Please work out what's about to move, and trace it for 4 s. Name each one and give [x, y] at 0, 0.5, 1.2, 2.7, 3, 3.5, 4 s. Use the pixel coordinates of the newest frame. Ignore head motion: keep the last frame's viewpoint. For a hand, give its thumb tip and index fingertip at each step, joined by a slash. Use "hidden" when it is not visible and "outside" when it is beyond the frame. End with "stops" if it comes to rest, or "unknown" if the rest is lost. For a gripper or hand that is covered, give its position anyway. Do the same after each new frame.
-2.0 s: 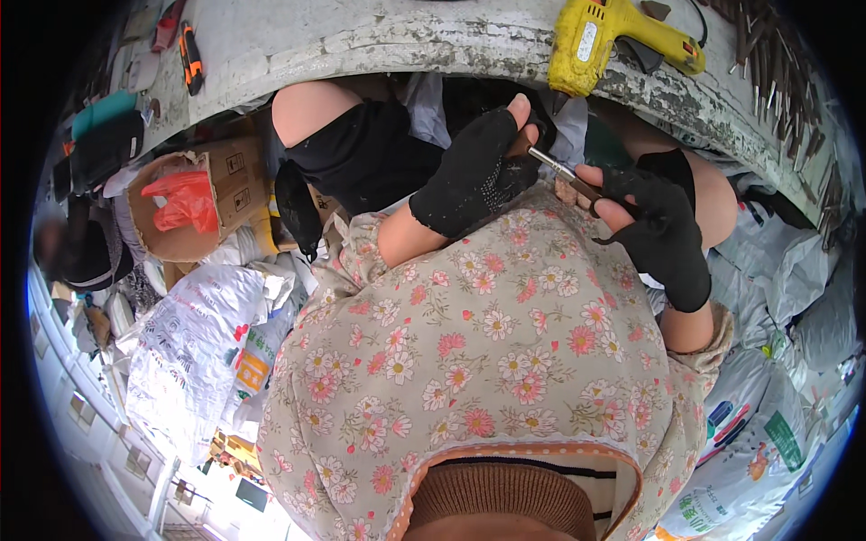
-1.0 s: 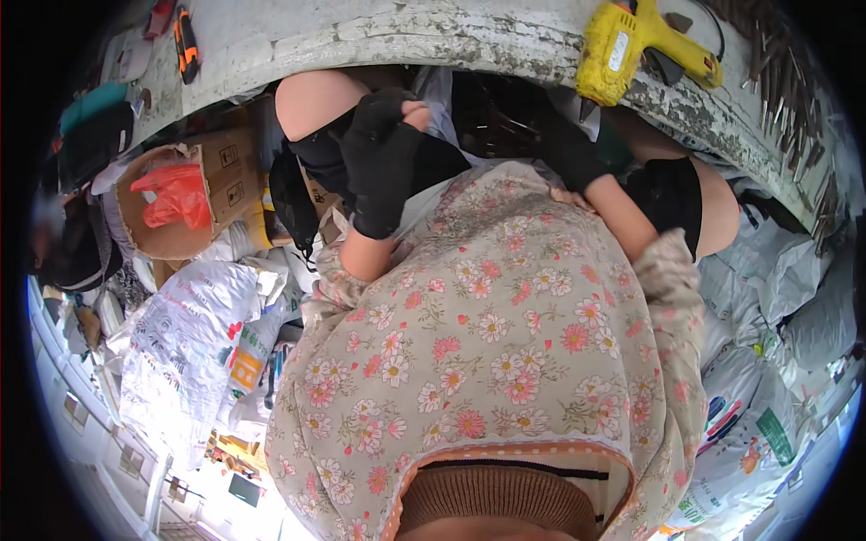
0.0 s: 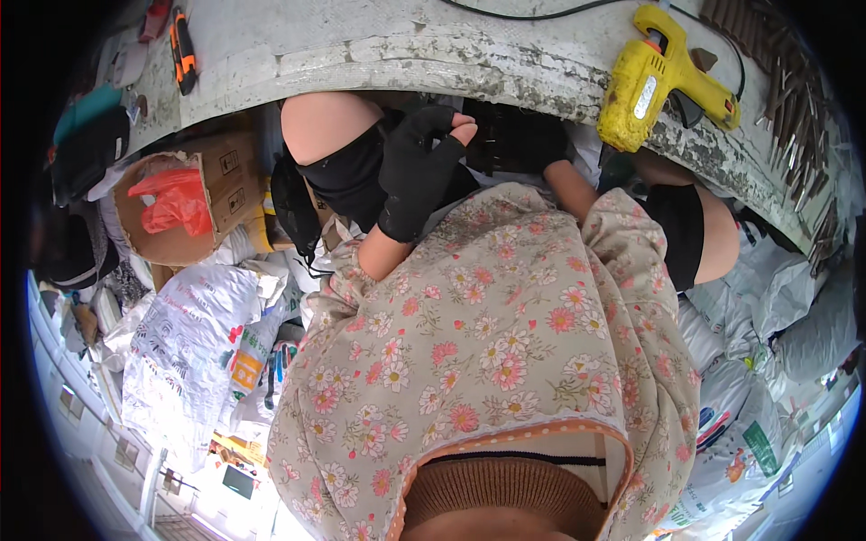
left hand: [468, 131]/[463, 120] [474, 136]/[471, 127] [481, 134]/[479, 125] [478, 136]/[474, 129] [520, 30]/[517, 14] outside [554, 173]/[554, 156]
right hand: [503, 130]/[509, 107] [489, 131]/[495, 114] [496, 129]/[501, 111] [482, 147]/[480, 133] [514, 155]/[514, 127] [759, 98]/[767, 89] [758, 108]/[766, 88]

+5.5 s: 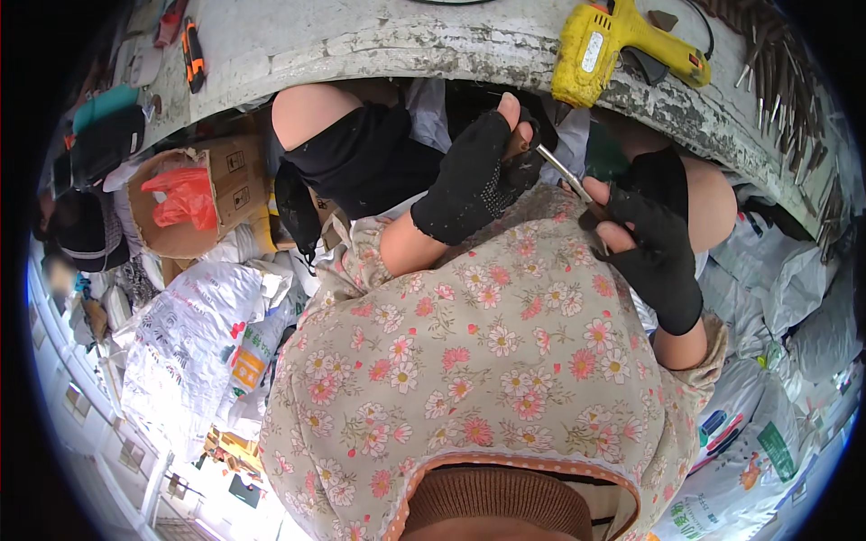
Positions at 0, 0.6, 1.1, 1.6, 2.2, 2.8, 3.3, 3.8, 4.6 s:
brown brush handle with silver ferrule: [578, 187] [556, 196] hidden hidden hidden hidden hidden hidden hidden
brown fan-shaped brush head: [518, 142] [522, 173] hidden hidden hidden hidden hidden hidden hidden
brown brush handle with silver ferrule: hidden hidden hidden hidden hidden hidden [658, 49] [630, 65] [554, 194]
brown fan-shaped brush head: hidden hidden hidden hidden [499, 108] [540, 153] [552, 143] [533, 143] [516, 171]
left hand: [506, 97]/[520, 136] [525, 134]/[528, 152] [512, 154]/[515, 141] outside [488, 107]/[493, 91] [534, 152]/[534, 135] [547, 143]/[546, 131] [525, 123]/[530, 128] [514, 124]/[519, 151]
right hand: [598, 232]/[592, 186] [589, 240]/[569, 191] [518, 175]/[515, 148] [530, 168]/[520, 153] unknown

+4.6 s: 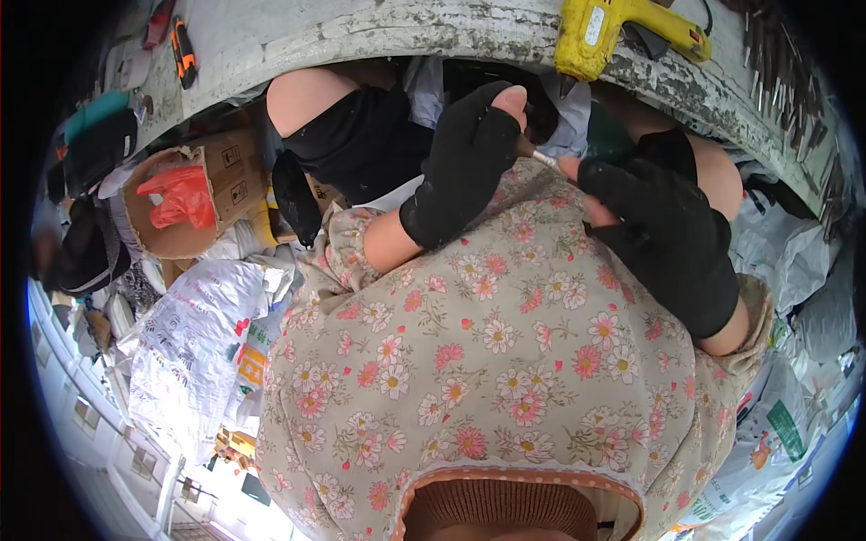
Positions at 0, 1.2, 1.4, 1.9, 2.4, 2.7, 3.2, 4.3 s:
brown brush handle with silver ferrule: hidden hidden hidden hidden hidden hidden [642, 15] [592, 167]
brown fan-shaped brush head: hidden hidden hidden hidden [503, 83] [540, 124] [560, 119] [523, 123]
left hand: [521, 98]/[526, 126] outside outside outside [497, 94]/[489, 61] [536, 127]/[535, 113] [555, 120]/[556, 113] [513, 82]/[522, 116]
right hand: [598, 211]/[580, 169] [507, 132]/[498, 112] [554, 164]/[543, 139] outside outside [721, 19]/[726, 8] [658, 60]/[674, 15] [629, 209]/[619, 165]

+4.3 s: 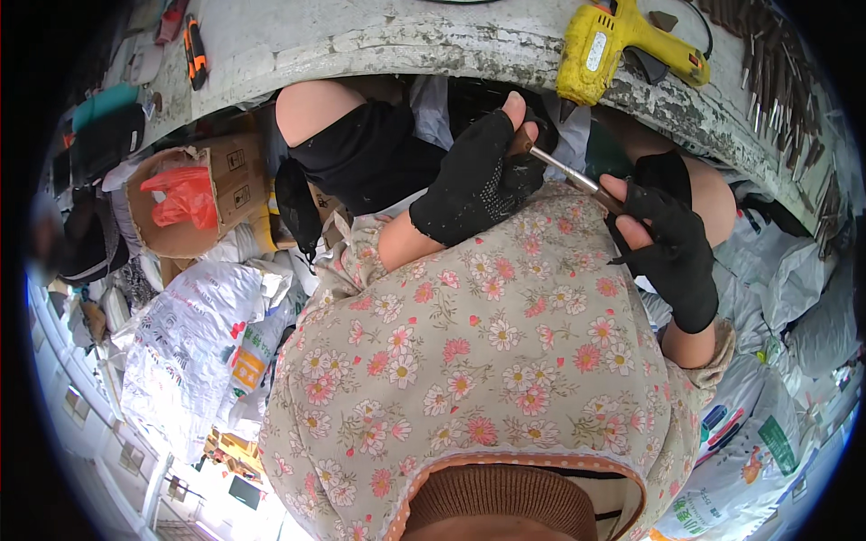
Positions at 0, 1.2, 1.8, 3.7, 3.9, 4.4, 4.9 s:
brown brush handle with silver ferrule: [586, 185] [560, 192] [546, 204] hidden hidden hidden hidden
brown fan-shaped brush head: [521, 142] [491, 159] [480, 184] hidden hidden hidden hidden
brown brush handle with silver ferrule: hidden hidden hidden hidden [700, 29] [648, 39] [622, 107]
brown fan-shaped brush head: hidden hidden hidden [533, 134] [551, 141] [555, 138] [515, 137]
left hand: [512, 101]/[520, 135] [508, 186]/[518, 131] [496, 121]/[511, 162] [521, 145]/[519, 124] [539, 148]/[539, 131] [549, 141]/[548, 130] [500, 98]/[518, 121]
right hand: [621, 226]/[612, 184] [582, 218]/[573, 183] [570, 230]/[560, 196] outside [682, 49]/[705, 14] [658, 84]/[671, 38] [631, 145]/[638, 96]

